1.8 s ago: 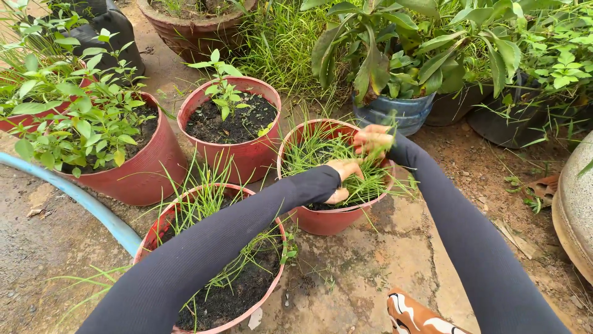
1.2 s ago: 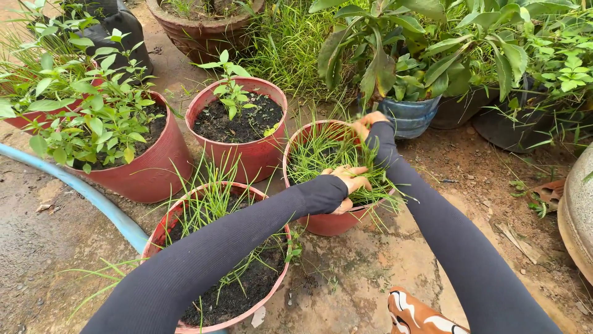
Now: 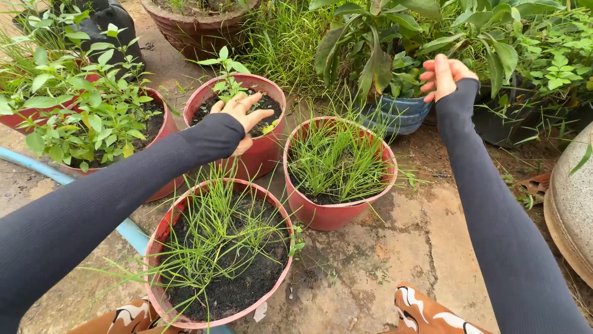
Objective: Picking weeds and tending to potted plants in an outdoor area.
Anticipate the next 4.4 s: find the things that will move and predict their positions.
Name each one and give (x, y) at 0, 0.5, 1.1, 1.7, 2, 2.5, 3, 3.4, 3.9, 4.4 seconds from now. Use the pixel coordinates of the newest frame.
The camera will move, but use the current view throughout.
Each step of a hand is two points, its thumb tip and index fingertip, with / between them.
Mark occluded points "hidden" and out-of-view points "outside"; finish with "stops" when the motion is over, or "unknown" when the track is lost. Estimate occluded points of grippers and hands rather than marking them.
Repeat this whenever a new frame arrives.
left hand: (245, 141)/(269, 112) (224, 138)/(241, 117) (172, 145)/(180, 135) (232, 84)/(235, 88) (228, 84)/(223, 76) (224, 79)/(220, 67) (211, 86)/(205, 76) (210, 90)/(205, 80) (212, 89)/(208, 81) (225, 68)/(206, 60)
right hand: (443, 57)/(429, 64) (385, 153)/(383, 139) (304, 92)/(305, 85) (292, 74)/(296, 69) (286, 90)/(288, 82) (289, 79)/(292, 77) (287, 44)/(289, 30) (247, 93)/(249, 89) (248, 48)/(254, 49) (259, 38)/(264, 44)

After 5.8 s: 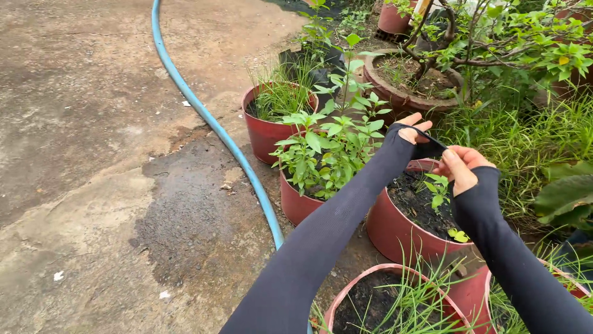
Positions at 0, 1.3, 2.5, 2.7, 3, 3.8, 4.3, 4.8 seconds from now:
left hand: (421, 127)/(423, 115) outside unknown
right hand: (451, 153)/(447, 151) outside unknown

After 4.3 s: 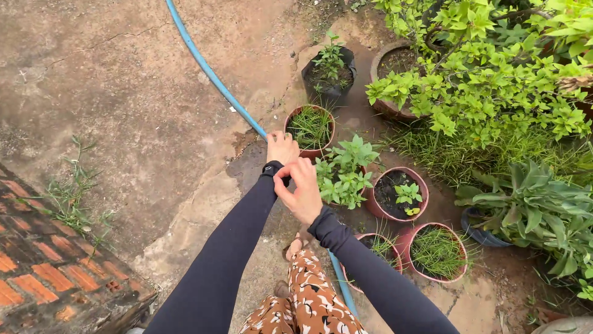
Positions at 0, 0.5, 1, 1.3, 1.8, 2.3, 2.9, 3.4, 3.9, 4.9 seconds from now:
small broad-leaved weed: hidden hidden hidden hidden hidden (321, 145) (321, 145) (323, 147) (329, 136) (263, 143)
left hand: (293, 147)/(289, 143) (281, 135)/(282, 133) (289, 116)/(292, 116) (294, 117)/(298, 117) (302, 129)/(302, 128) (307, 136)/(313, 135) (304, 132)/(309, 131) (304, 131)/(307, 131) (305, 135)/(310, 135) (314, 84)/(315, 83)
right hand: (277, 181)/(283, 176) (324, 149)/(326, 149) (358, 141)/(355, 143) (362, 152)/(358, 151) (318, 148)/(319, 146) (316, 141)/(318, 138) (311, 148)/(309, 145) (313, 146)/(311, 139) (316, 135)/(317, 135) (311, 140)/(314, 131)

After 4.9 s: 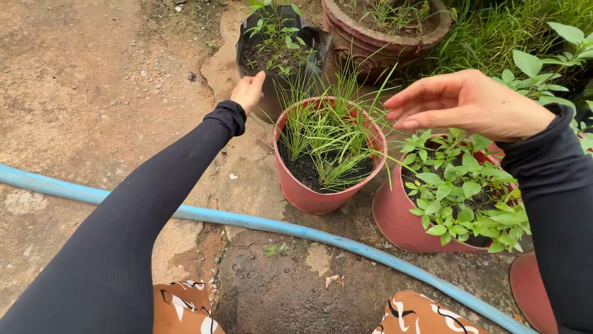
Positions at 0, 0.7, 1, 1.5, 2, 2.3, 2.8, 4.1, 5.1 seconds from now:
left hand: (261, 73)/(257, 79) (381, 221)/(399, 219) (397, 198)/(426, 162) (387, 209)/(421, 209) (389, 166)/(408, 176) (390, 125)/(407, 131) (373, 163)/(382, 145) (457, 161)/(464, 160) (472, 155)/(457, 146)
right hand: (411, 126)/(390, 106) (442, 190)/(443, 186) (471, 245)/(455, 238) (452, 169)/(443, 168) (428, 179)/(437, 175) (424, 177)/(430, 171) (531, 107)/(535, 111) (554, 184)/(552, 190) (510, 154)/(502, 157)

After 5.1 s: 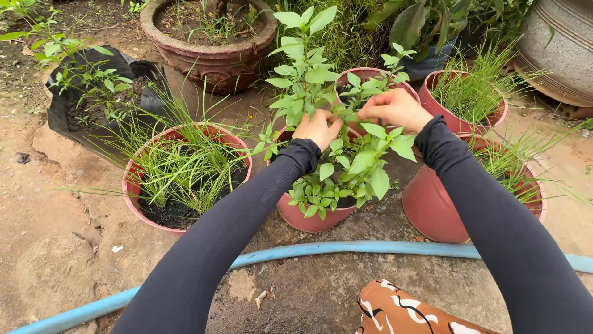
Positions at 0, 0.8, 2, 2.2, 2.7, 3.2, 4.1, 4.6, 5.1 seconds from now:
small narrow-leaved weed sprig: hidden hidden (145, 100) (145, 100) (145, 100) (145, 100) (174, 110) (170, 57) hidden
left hand: (341, 123)/(330, 119) (213, 105)/(209, 101) (122, 143)/(127, 137) (98, 145)/(107, 141) (62, 104)/(72, 100) (112, 105)/(121, 101) (165, 85)/(170, 83) (171, 85)/(179, 85) (167, 83)/(171, 82)
right hand: (363, 113)/(361, 117) (387, 75)/(393, 73) (210, 96)/(219, 98) (203, 82)/(215, 89) (174, 68)/(184, 80) (196, 59)/(202, 68) (204, 128)/(213, 121) (212, 69)/(226, 67) (211, 55)/(222, 47)

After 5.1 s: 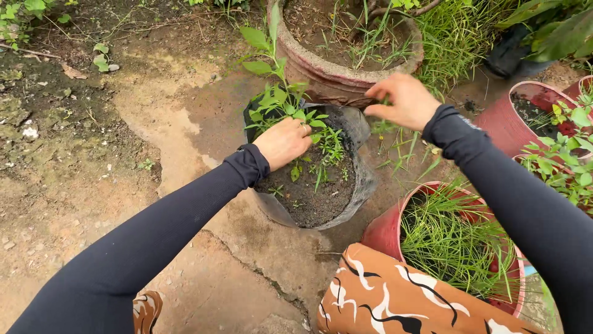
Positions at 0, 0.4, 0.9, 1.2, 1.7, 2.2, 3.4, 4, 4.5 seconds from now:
bushy green weed clump: (332, 147) (325, 147) (339, 129) (421, 81) hidden hidden hidden hidden hidden
left hand: (302, 148)/(302, 143) (301, 146)/(300, 142) (300, 144)/(300, 141) (301, 146)/(303, 139) (294, 150)/(296, 144) (293, 148)/(298, 142) (290, 142)/(299, 135) (291, 142)/(301, 136) (292, 139)/(303, 131)
right hand: (367, 113)/(371, 96) (332, 153)/(336, 136) (352, 110)/(358, 107) (425, 80)/(450, 50) (327, 149)/(323, 140) (330, 153)/(322, 135) (322, 171)/(317, 160) (313, 169)/(313, 157) (294, 178)/(297, 174)

